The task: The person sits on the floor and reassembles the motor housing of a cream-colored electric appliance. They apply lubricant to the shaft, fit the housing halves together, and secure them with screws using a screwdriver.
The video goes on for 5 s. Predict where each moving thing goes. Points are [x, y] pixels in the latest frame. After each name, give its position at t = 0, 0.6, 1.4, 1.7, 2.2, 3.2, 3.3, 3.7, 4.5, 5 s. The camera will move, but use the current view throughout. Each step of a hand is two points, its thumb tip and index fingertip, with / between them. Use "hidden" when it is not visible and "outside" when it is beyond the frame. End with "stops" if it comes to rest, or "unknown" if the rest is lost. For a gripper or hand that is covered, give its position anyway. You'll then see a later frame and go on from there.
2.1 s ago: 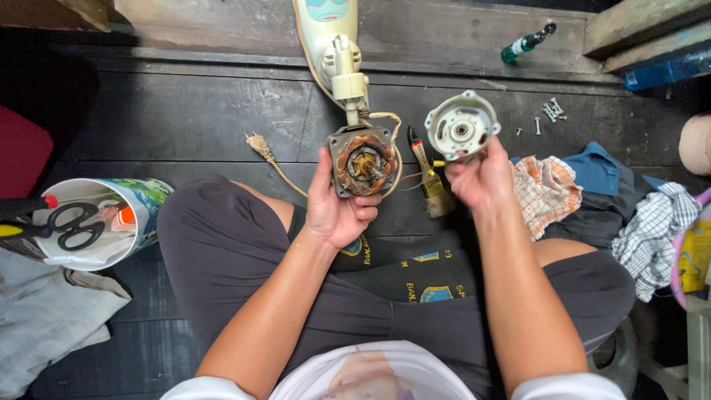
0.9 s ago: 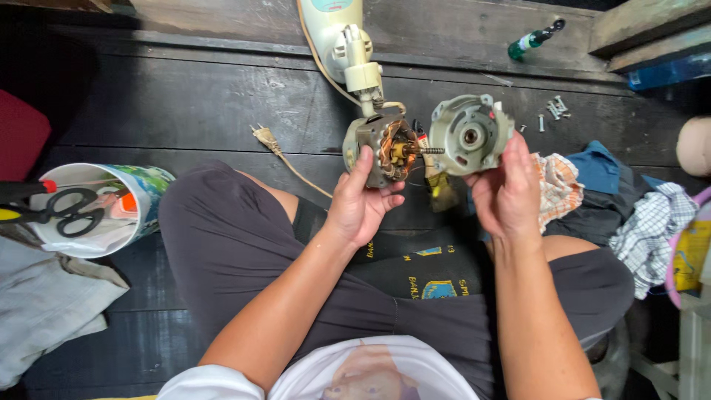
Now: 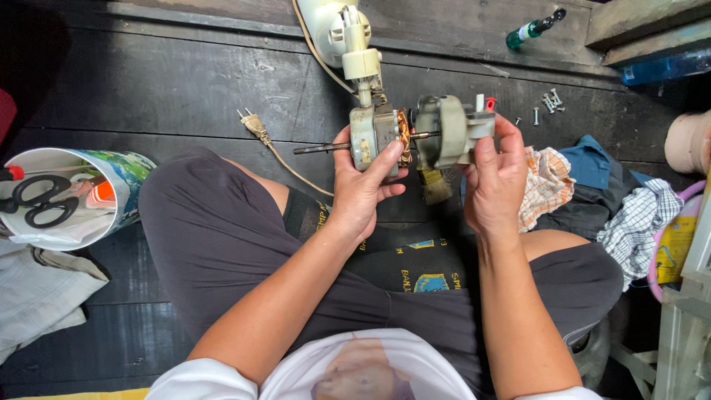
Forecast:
fan motor with shaft on cream stand: [378, 138] [372, 139] [364, 142] [365, 144] [367, 145] [365, 142] [365, 139] [365, 145] [371, 134] [372, 136]
grey motor housing cover with gearbox: [450, 132] [472, 128] [416, 141] [414, 148] [419, 136] stops
small green lubricant bottle: [530, 31] [530, 31] [530, 31] [530, 31] [530, 31] [525, 66] [495, 100] [460, 139] [480, 142] [470, 141]
left hand: [396, 147]/[361, 125] [385, 146]/[361, 128] [331, 133]/[371, 133] [332, 134]/[372, 132] [334, 135]/[372, 132] [336, 136]/[371, 133] [337, 134]/[372, 133] [348, 138]/[376, 145] [388, 133]/[355, 119] [390, 135]/[356, 120]
right hand: [485, 137]/[486, 117] [519, 136]/[506, 121] [426, 142]/[412, 147] [429, 153]/[417, 145] [522, 85]/[534, 81] [513, 88]/[530, 72] [482, 118]/[501, 96] [456, 153]/[465, 129] [479, 152]/[486, 128] [472, 152]/[476, 128]

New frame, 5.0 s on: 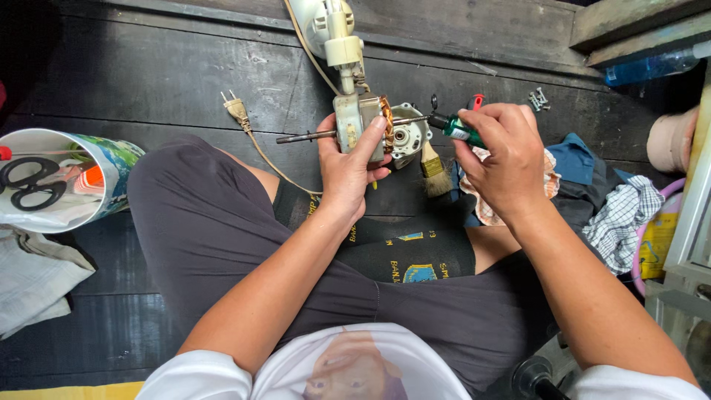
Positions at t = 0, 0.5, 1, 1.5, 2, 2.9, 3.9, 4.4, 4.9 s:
fan motor with shaft on cream stand: [361, 124] [367, 127] [371, 131] [372, 129] [374, 129] [373, 129] [355, 131] stops
small green lubricant bottle: [457, 129] [455, 132] [458, 134] [456, 135] [442, 139] [449, 138] [533, 24] [527, 29] [527, 29]
left hand: [379, 122]/[345, 110] [388, 128]/[351, 115] [391, 132]/[351, 116] [394, 129]/[351, 115] [395, 130]/[352, 116] [394, 129]/[353, 115] [337, 133]/[360, 130] [338, 132]/[364, 129] [341, 128]/[367, 133]
right hand: [458, 140]/[462, 115] [457, 144]/[459, 119] [460, 145]/[461, 122] [460, 145]/[459, 123] [445, 148]/[444, 127] [451, 150]/[454, 126] [513, 28]/[525, 26] [465, 95]/[456, 110] [431, 129]/[423, 140]

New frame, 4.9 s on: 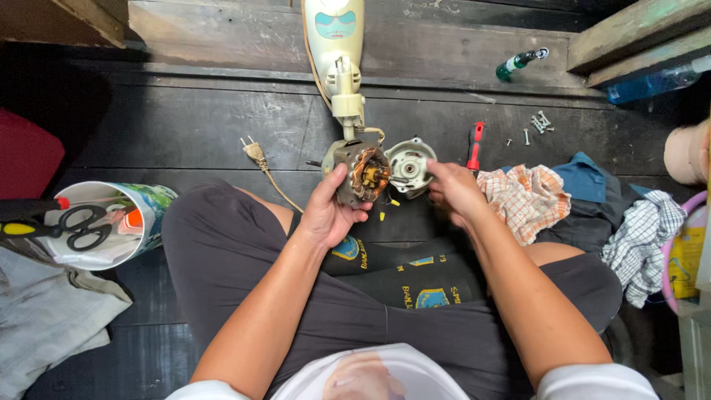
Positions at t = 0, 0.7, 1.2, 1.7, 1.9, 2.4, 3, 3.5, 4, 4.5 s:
grey motor housing cover with gearbox: [410, 167] [429, 165] [425, 165] [405, 166] [405, 169] [394, 168] [388, 172] [365, 179] [359, 188] [367, 185]
left hand: [339, 167]/[364, 169] [352, 163]/[372, 165] [360, 160]/[366, 159] [356, 158]/[365, 158] [337, 153]/[369, 157] [339, 154]/[366, 157] [338, 155]/[366, 157] [314, 157]/[359, 159] [313, 154]/[361, 160] [325, 165]/[351, 165]
right hand: [429, 159]/[423, 169] [420, 194]/[470, 172] [399, 193]/[457, 169] [408, 183]/[450, 143] [408, 177]/[440, 148] [398, 177]/[429, 144] [385, 180]/[420, 145] [372, 200]/[391, 164] [400, 168]/[392, 158] [385, 198]/[387, 149]

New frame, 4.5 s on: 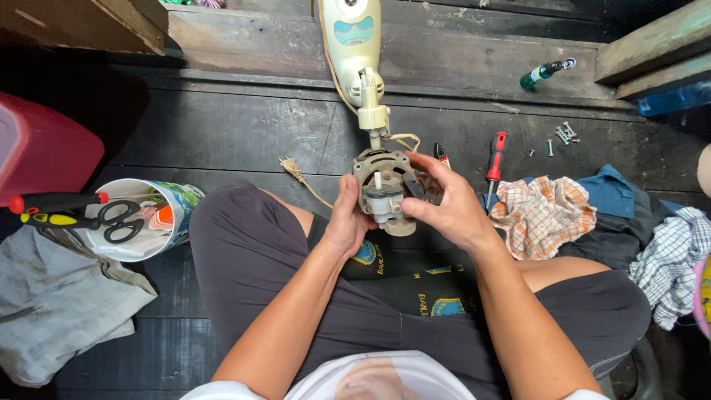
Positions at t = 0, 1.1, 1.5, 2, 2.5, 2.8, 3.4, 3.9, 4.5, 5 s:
fan motor with shaft on cream stand: [375, 180] [368, 179] [378, 173] [362, 176] [365, 179] stops
grey motor housing cover with gearbox: [388, 191] [419, 176] [423, 167] [404, 184] stops
long silver screw: hidden hidden hidden hidden [560, 132] [534, 132] [483, 131] [445, 130] [435, 132] [428, 134]
left hand: [347, 171]/[371, 172] [399, 205]/[347, 164] [396, 207]/[362, 166] [401, 206]/[342, 158] [397, 211]/[350, 161] [402, 213]/[350, 161] [401, 211]/[344, 159] stops
right hand: [404, 205]/[408, 158] [461, 166]/[446, 156] [442, 157]/[427, 152] [445, 186]/[438, 169] [556, 138]/[564, 139] [544, 147]/[555, 146] [471, 123]/[475, 122] [440, 128]/[452, 123] [434, 125]/[440, 124] [422, 136]/[433, 128]

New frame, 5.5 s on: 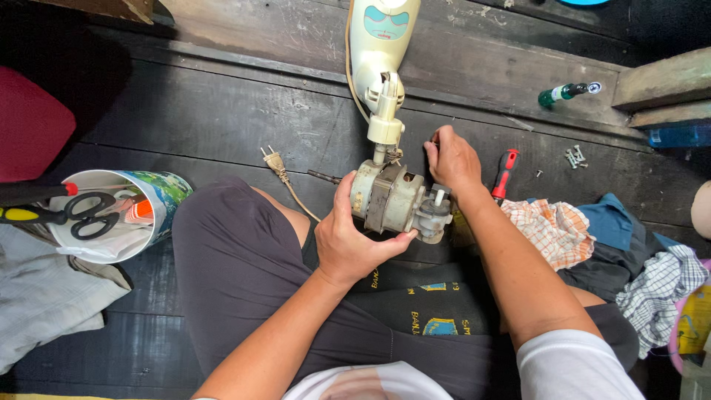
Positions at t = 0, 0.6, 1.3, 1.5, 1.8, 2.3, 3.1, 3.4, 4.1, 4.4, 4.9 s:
long silver screw: [437, 142] [435, 145] [434, 148] [437, 148] [440, 148] [470, 133] [353, 169] [359, 171] [372, 177] [378, 179] [379, 180]
right hand: [427, 144]/[439, 138] [425, 148]/[439, 137] [423, 150]/[435, 142] [424, 150]/[436, 145] [431, 157]/[445, 141] [480, 129]/[472, 120] [363, 170]/[361, 159] [358, 177]/[352, 167] [388, 173]/[373, 172] [448, 117]/[442, 111] [418, 135]/[422, 124]

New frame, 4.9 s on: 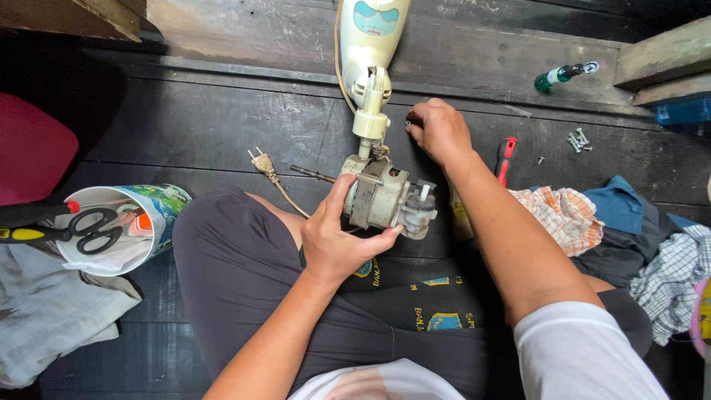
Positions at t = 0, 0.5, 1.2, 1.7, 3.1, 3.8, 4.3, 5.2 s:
grey motor housing cover with gearbox: [402, 203] [403, 204] [391, 211] [388, 212] [385, 209] [385, 211] [384, 210] [392, 212]
small metal nut: [408, 123] [400, 142] [385, 182] [384, 183] [381, 186] [384, 182] stops
right hand: [411, 130]/[414, 118] [424, 161]/[429, 152] [387, 189]/[392, 177] [389, 187]/[395, 183] [390, 200]/[387, 182] [389, 183]/[395, 178] [389, 187]/[395, 174] [395, 183]/[399, 172]

